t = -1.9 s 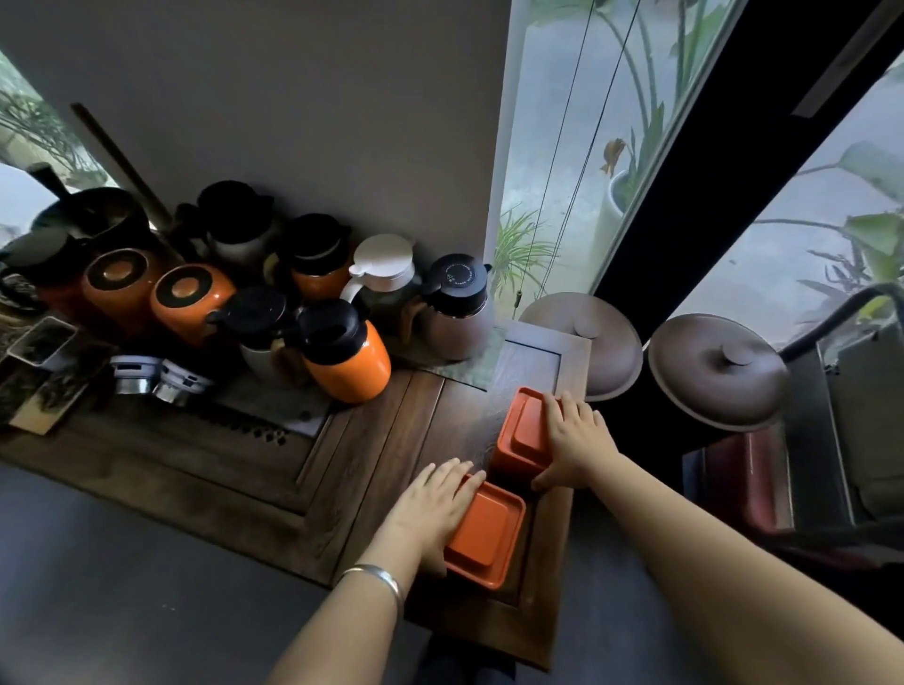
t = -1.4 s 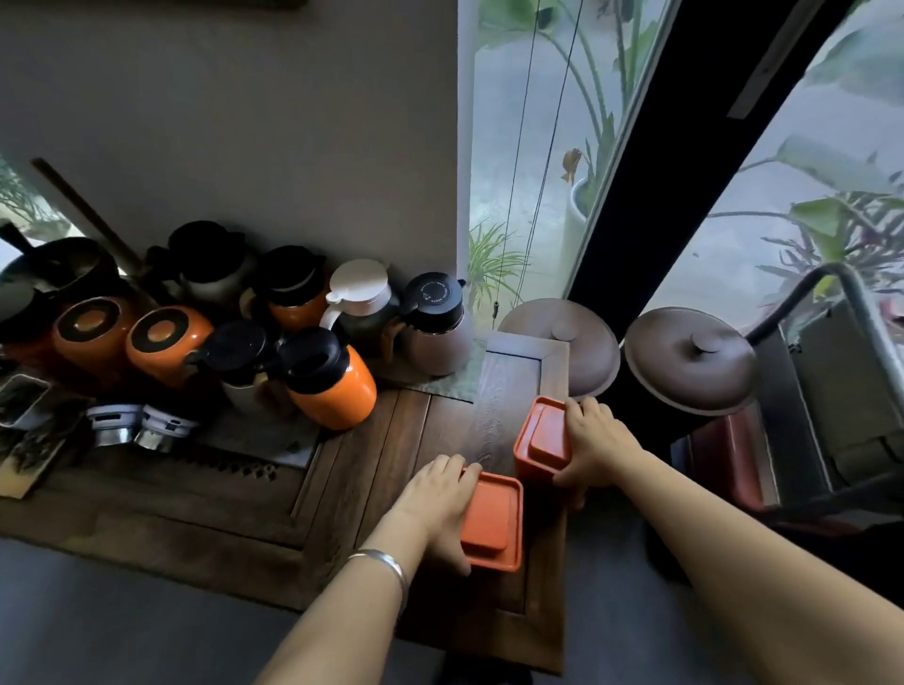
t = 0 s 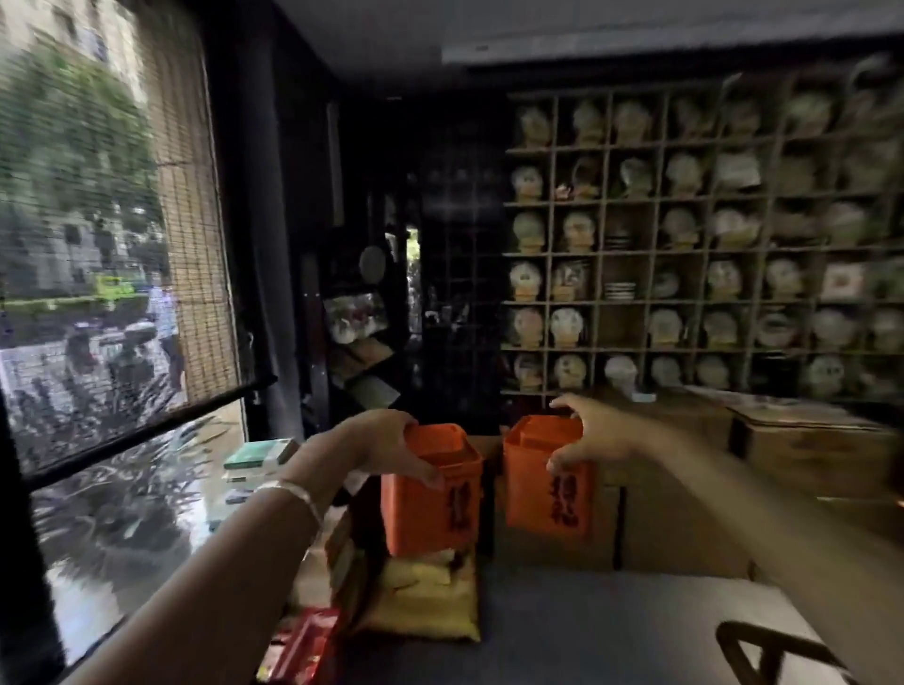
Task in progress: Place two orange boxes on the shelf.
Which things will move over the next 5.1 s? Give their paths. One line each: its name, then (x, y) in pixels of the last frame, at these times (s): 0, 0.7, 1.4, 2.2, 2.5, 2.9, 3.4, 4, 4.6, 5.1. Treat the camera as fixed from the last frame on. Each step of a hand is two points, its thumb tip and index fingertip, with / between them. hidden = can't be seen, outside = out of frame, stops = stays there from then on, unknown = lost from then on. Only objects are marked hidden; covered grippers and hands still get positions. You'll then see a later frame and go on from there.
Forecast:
orange box with black characters: (431, 490) (561, 359) (630, 323) (651, 310) (668, 310) (683, 300) (677, 290) (672, 289) stops
orange box with black characters: (548, 476) (631, 362) (678, 316) (691, 309) (707, 308) (719, 298) (708, 291) (697, 285) stops
left hand: (443, 482)/(426, 434) (569, 349)/(565, 337) (637, 313)/(631, 306) (658, 302)/(653, 298) (675, 303)/(669, 298) (691, 293)/(681, 288) (684, 285)/(675, 280) (680, 284)/(672, 278) stops
right hand: (542, 468)/(544, 402) (624, 349)/(635, 329) (673, 306)/(680, 290) (689, 301)/(696, 288) (705, 301)/(709, 288) (718, 292)/(718, 284) (707, 287)/(706, 279) (697, 281)/(694, 271) stops

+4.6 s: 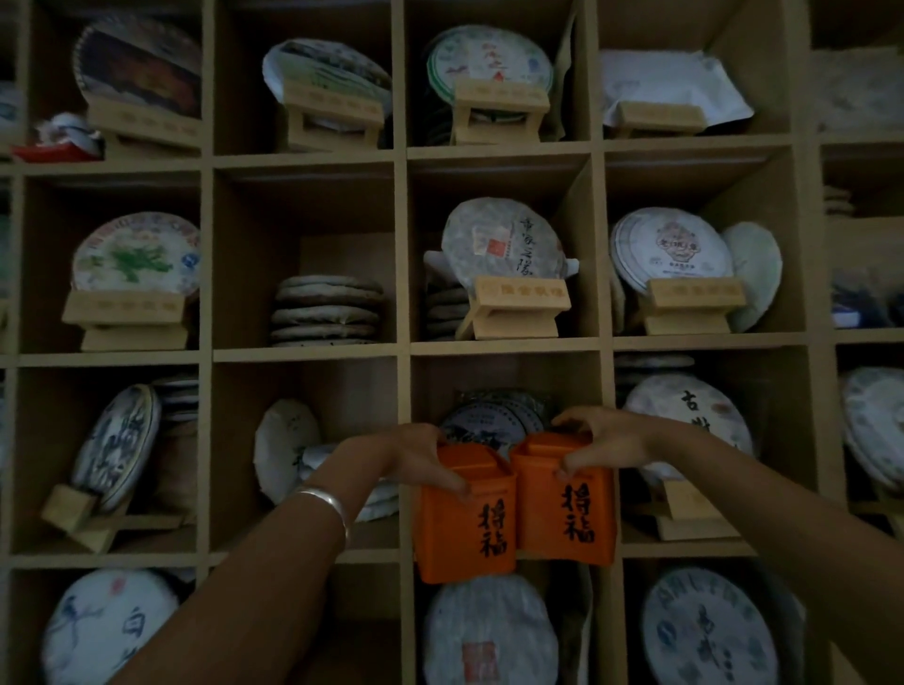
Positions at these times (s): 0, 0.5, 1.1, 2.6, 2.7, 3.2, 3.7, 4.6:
orange box with black characters: (466, 516) (468, 511) (467, 506) (457, 507) (457, 507) (461, 505) (466, 503) (479, 499)
orange box with black characters: (562, 500) (569, 504) (571, 508) (546, 492) (542, 493) (546, 504) (549, 501) (557, 496)
left hand: (474, 496)/(463, 457) (474, 511)/(469, 448) (459, 499)/(460, 474) (468, 492)/(489, 460) (468, 492)/(489, 461) (475, 489)/(496, 460) (457, 502)/(478, 440) (473, 502)/(491, 443)
right hand: (555, 478)/(549, 424) (564, 485)/(558, 425) (565, 488)/(560, 425) (540, 486)/(524, 425) (539, 490)/(525, 430) (535, 486)/(524, 460) (544, 500)/(528, 439) (558, 505)/(542, 444)

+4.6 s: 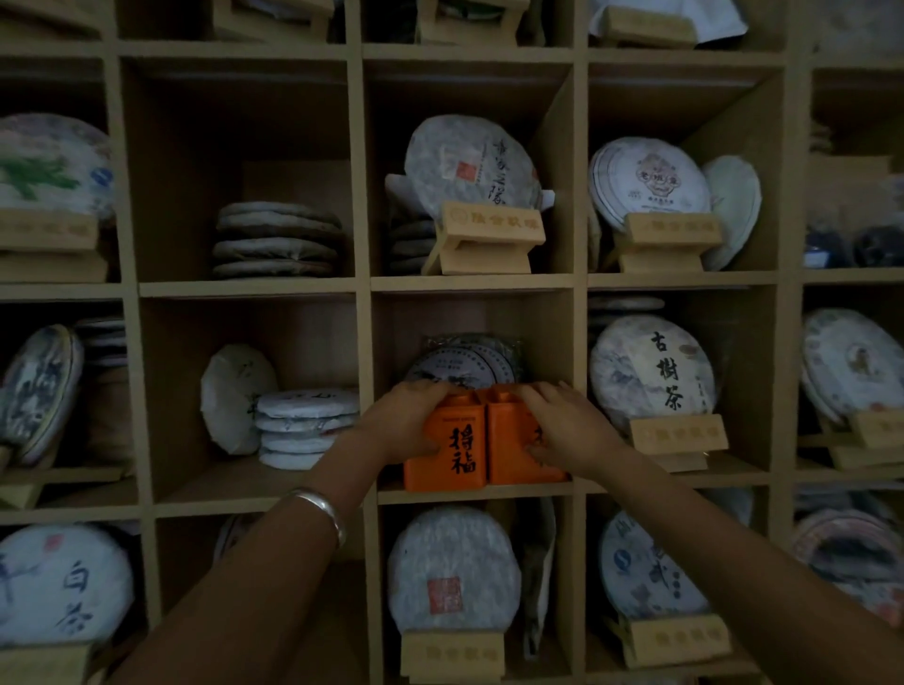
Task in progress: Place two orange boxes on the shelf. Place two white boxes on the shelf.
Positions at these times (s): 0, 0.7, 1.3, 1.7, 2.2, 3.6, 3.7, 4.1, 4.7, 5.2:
left hand: (438, 444)/(458, 385) (424, 446)/(444, 380) (425, 448)/(440, 384) (423, 446)/(440, 382) (464, 431)/(472, 371) unknown

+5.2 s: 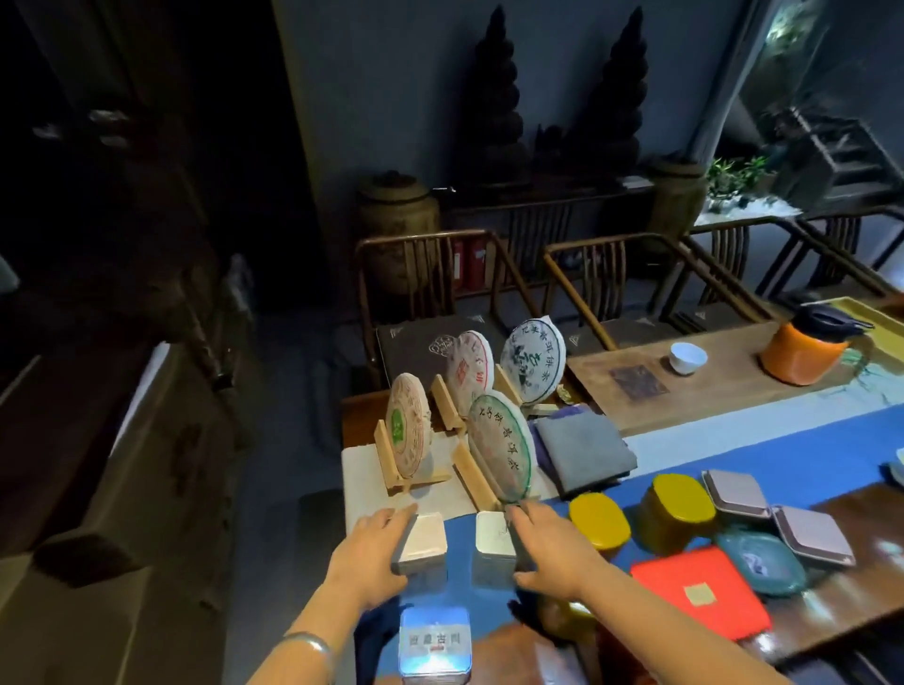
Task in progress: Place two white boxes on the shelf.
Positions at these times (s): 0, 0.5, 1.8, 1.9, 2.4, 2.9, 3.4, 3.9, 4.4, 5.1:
left hand: (408, 576)/(413, 501) (418, 559)/(412, 507) unknown
right hand: (515, 575)/(508, 507) (509, 555)/(502, 516) unknown

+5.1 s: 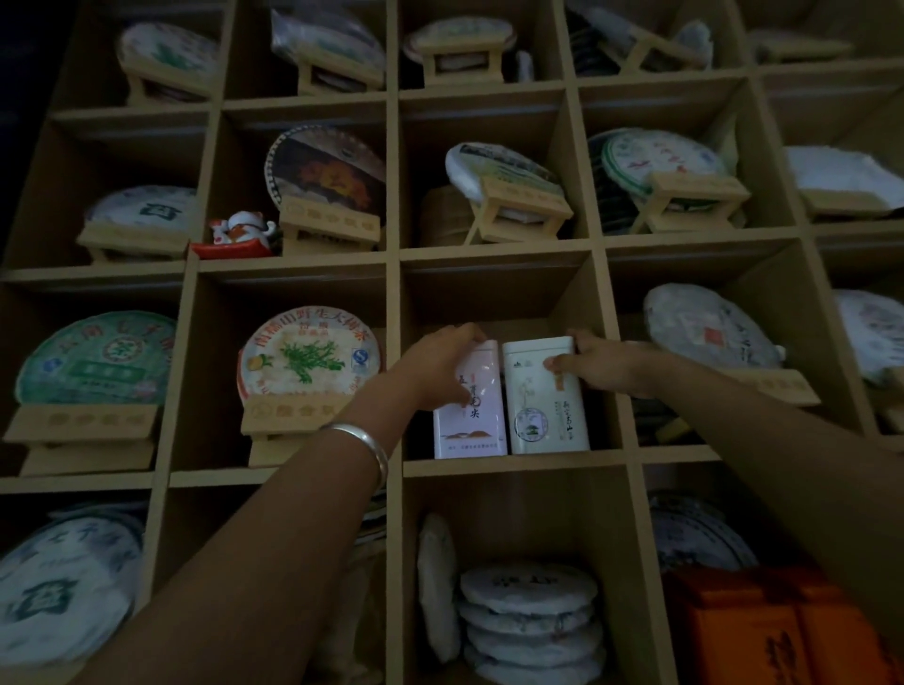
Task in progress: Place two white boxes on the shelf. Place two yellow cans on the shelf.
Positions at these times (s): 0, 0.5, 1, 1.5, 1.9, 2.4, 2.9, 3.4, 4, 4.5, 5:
left hand: (469, 397)/(481, 336) (472, 396)/(478, 322) (473, 422)/(477, 337) (471, 424)/(478, 335) (501, 387)/(477, 319) (658, 401)/(640, 357) unknown
right hand: (544, 363)/(554, 341) (543, 356)/(560, 320) (548, 410)/(533, 336) (546, 409)/(530, 338) (533, 383)/(526, 318) (761, 360)/(764, 322) unknown

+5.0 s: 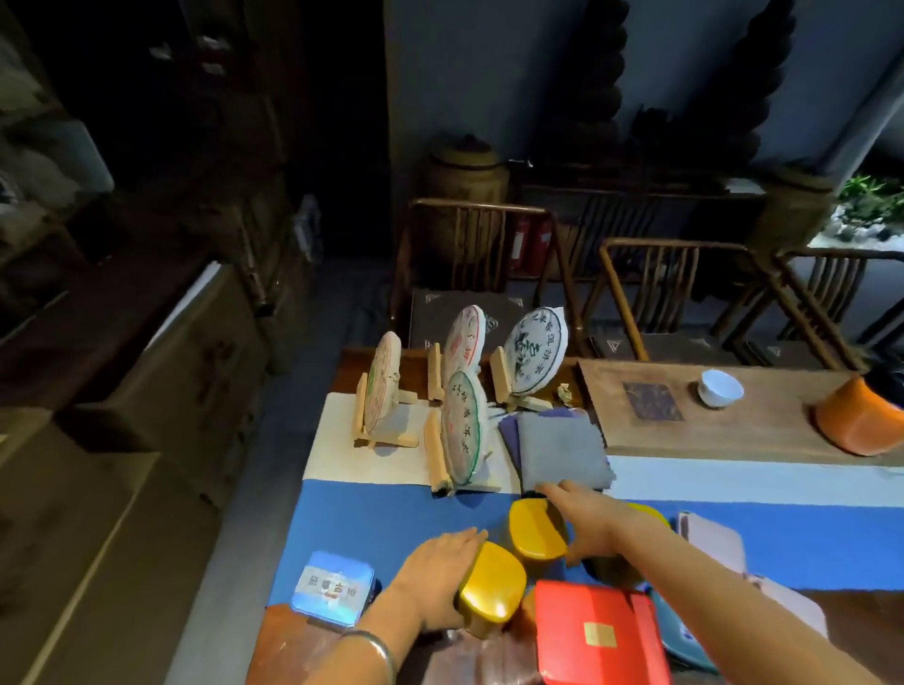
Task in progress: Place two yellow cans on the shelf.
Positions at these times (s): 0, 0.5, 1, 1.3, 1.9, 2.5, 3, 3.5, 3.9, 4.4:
yellow can: (490, 589) (493, 588) (453, 562) (325, 542) hidden hidden hidden hidden hidden hidden
yellow can: (537, 535) (528, 534) (535, 495) (435, 453) hidden hidden hidden hidden hidden hidden
left hand: (469, 606)/(488, 521) (493, 620)/(496, 534) (474, 584)/(447, 509) (352, 551)/(305, 457) unknown
right hand: (564, 560)/(540, 482) (542, 567)/(518, 493) (544, 510)/(512, 438) (438, 461)/(408, 381) unknown

